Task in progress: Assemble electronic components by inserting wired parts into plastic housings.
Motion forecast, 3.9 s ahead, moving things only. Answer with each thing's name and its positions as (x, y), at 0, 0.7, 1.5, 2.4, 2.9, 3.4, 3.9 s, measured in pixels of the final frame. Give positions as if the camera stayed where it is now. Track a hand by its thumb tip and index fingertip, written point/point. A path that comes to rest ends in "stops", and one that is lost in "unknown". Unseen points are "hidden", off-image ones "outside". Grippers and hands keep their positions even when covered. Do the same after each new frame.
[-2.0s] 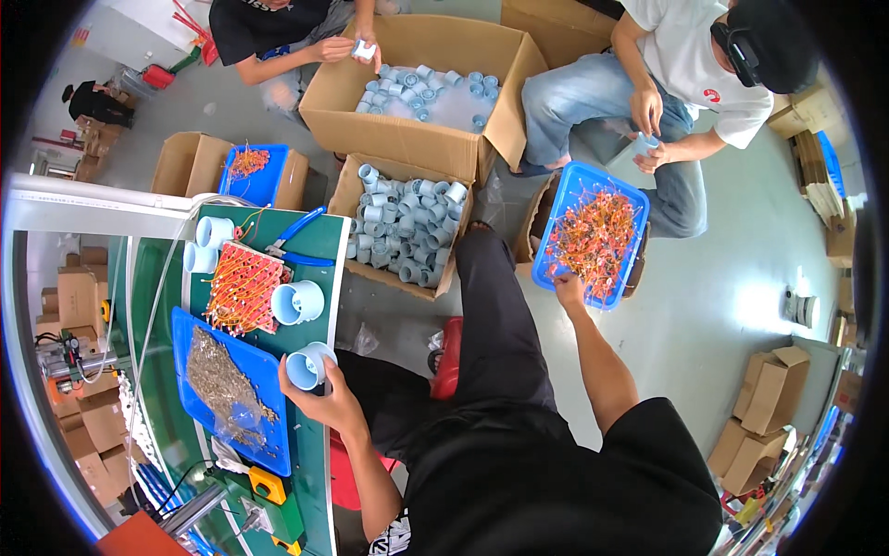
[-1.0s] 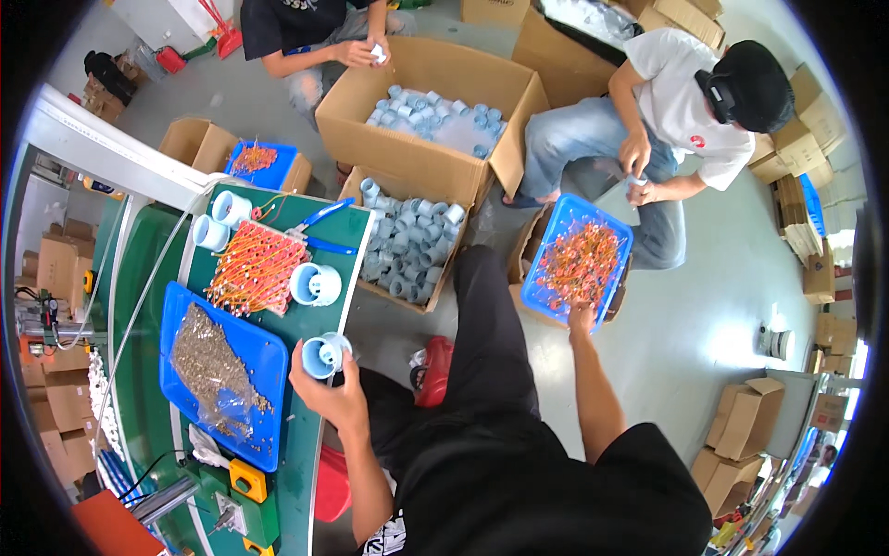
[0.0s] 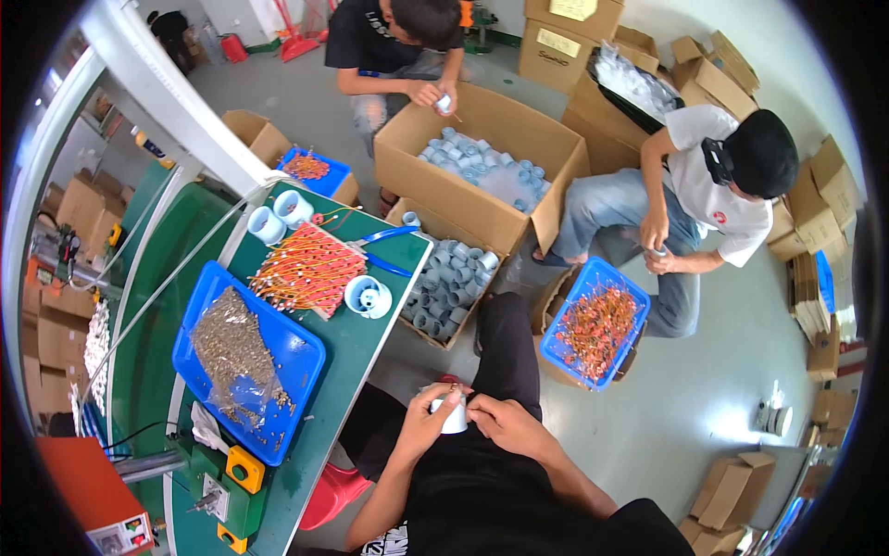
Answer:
small component with orange-red wires: (456, 391) (471, 413) (514, 393) (462, 403) (452, 410) (446, 415) (452, 419)
left hand: (456, 396)/(461, 394) (464, 405)/(476, 404) (471, 428)/(441, 358) (475, 425)/(447, 358) (476, 428)/(444, 361) (471, 432)/(440, 369) (484, 442)/(438, 375)
right hand: (472, 415)/(470, 414) (471, 407)/(463, 395) (535, 383)/(520, 370) (475, 410)/(469, 387) (459, 424)/(452, 405) (461, 422)/(456, 411) (473, 429)/(465, 416)

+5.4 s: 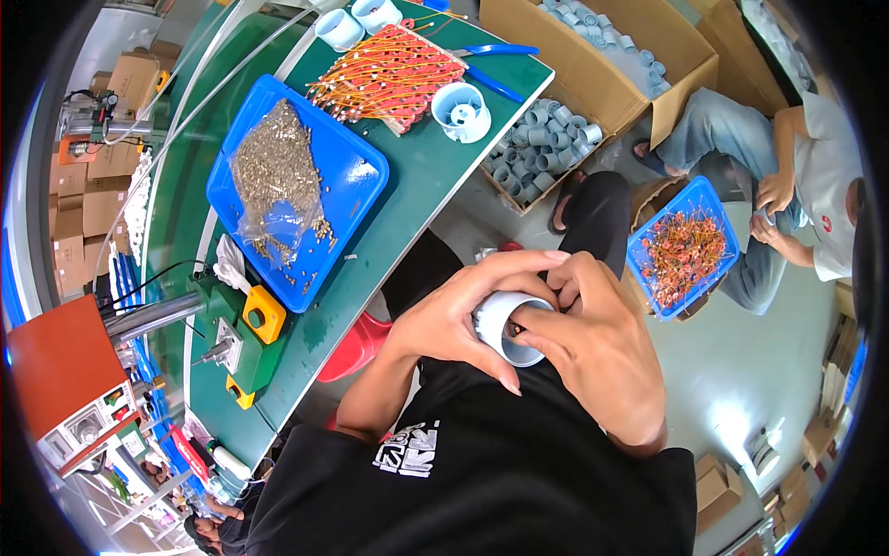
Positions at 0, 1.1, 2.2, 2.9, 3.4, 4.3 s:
light blue cylindrical plastic housing: (510, 328) (487, 335) (494, 334) (497, 338) (549, 288) (520, 295)
small component with orange-red wires: (514, 329) (494, 339) (500, 340) (505, 343) hidden hidden
left hand: (508, 399)/(550, 252) (490, 410)/(507, 256) (500, 408)/(519, 301) (503, 413)/(524, 305) (564, 332)/(553, 248) (529, 318)/(525, 259)
right hand: (540, 344)/(529, 327) (516, 357)/(499, 328) (523, 363)/(516, 332) (520, 351)/(518, 330) (545, 291)/(542, 268) (532, 289)/(526, 285)

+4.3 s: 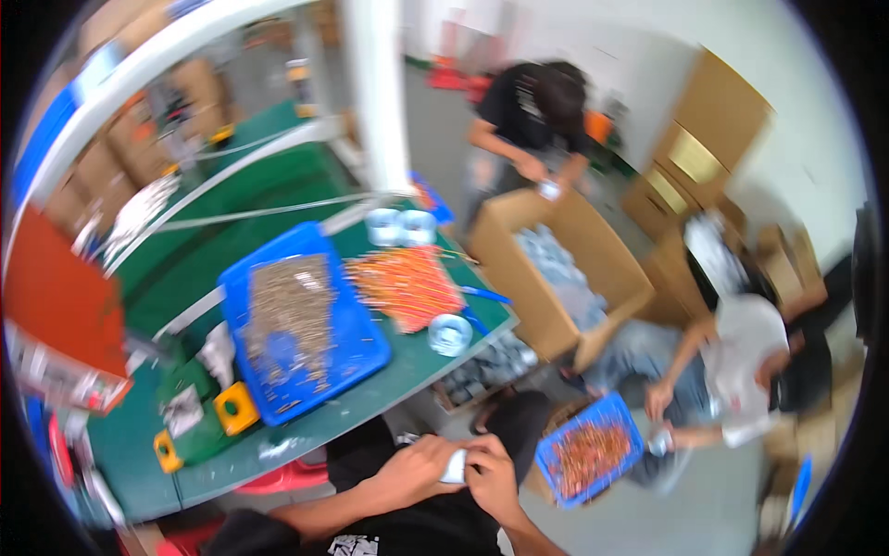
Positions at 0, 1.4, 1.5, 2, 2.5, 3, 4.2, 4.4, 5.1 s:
light blue cylindrical plastic housing: (454, 467) (431, 453) (430, 454) (423, 448) (444, 461) (437, 462) (445, 475) (449, 481) (448, 484)
small component with orange-red wires: hidden (436, 454) (436, 453) (430, 449) (445, 457) (440, 461) (443, 475) (448, 479) (450, 483)
left hand: (458, 484)/(465, 444) (455, 475)/(438, 419) (451, 473)/(440, 419) (454, 465)/(432, 421) (473, 490)/(431, 436) (464, 482)/(428, 442) (460, 502)/(430, 450) (466, 506)/(437, 454) (464, 511)/(452, 464)
right hand: (463, 465)/(460, 461) (444, 464)/(445, 453) (442, 464)/(444, 454) (442, 465)/(444, 453) (468, 469)/(470, 454) (452, 477)/(465, 465) (457, 494)/(469, 444) (448, 494)/(460, 428) (461, 487)/(464, 433)

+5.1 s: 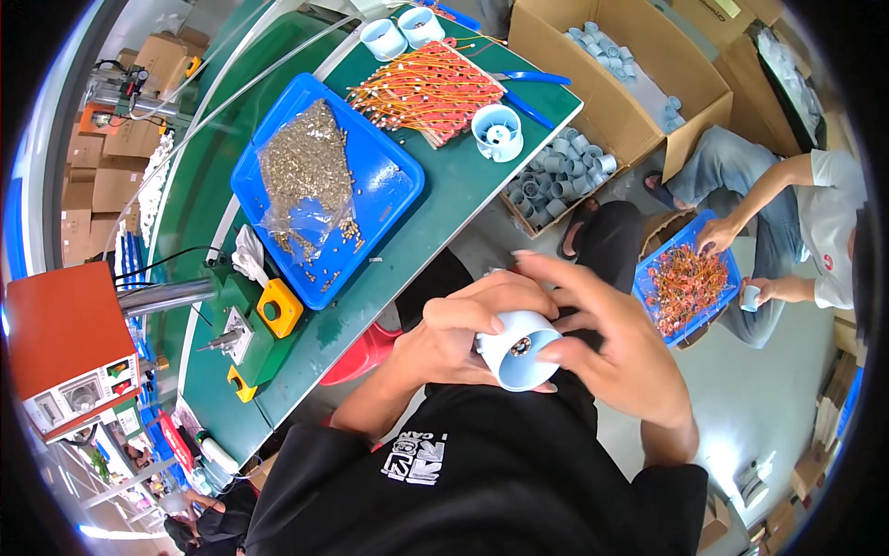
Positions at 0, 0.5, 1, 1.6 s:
light blue cylindrical plastic housing: (518, 349) (531, 328) (591, 315) (575, 317)
small component with orange-red wires: (521, 346) (536, 329) (608, 333) (589, 354)
left hand: (546, 383)/(515, 321) (548, 370)/(516, 303) (570, 375)/(559, 239) (566, 349)/(569, 276)
right hand: (537, 351)/(532, 265) (527, 386)/(546, 296) (646, 303)/(560, 254) (647, 300)/(565, 255)

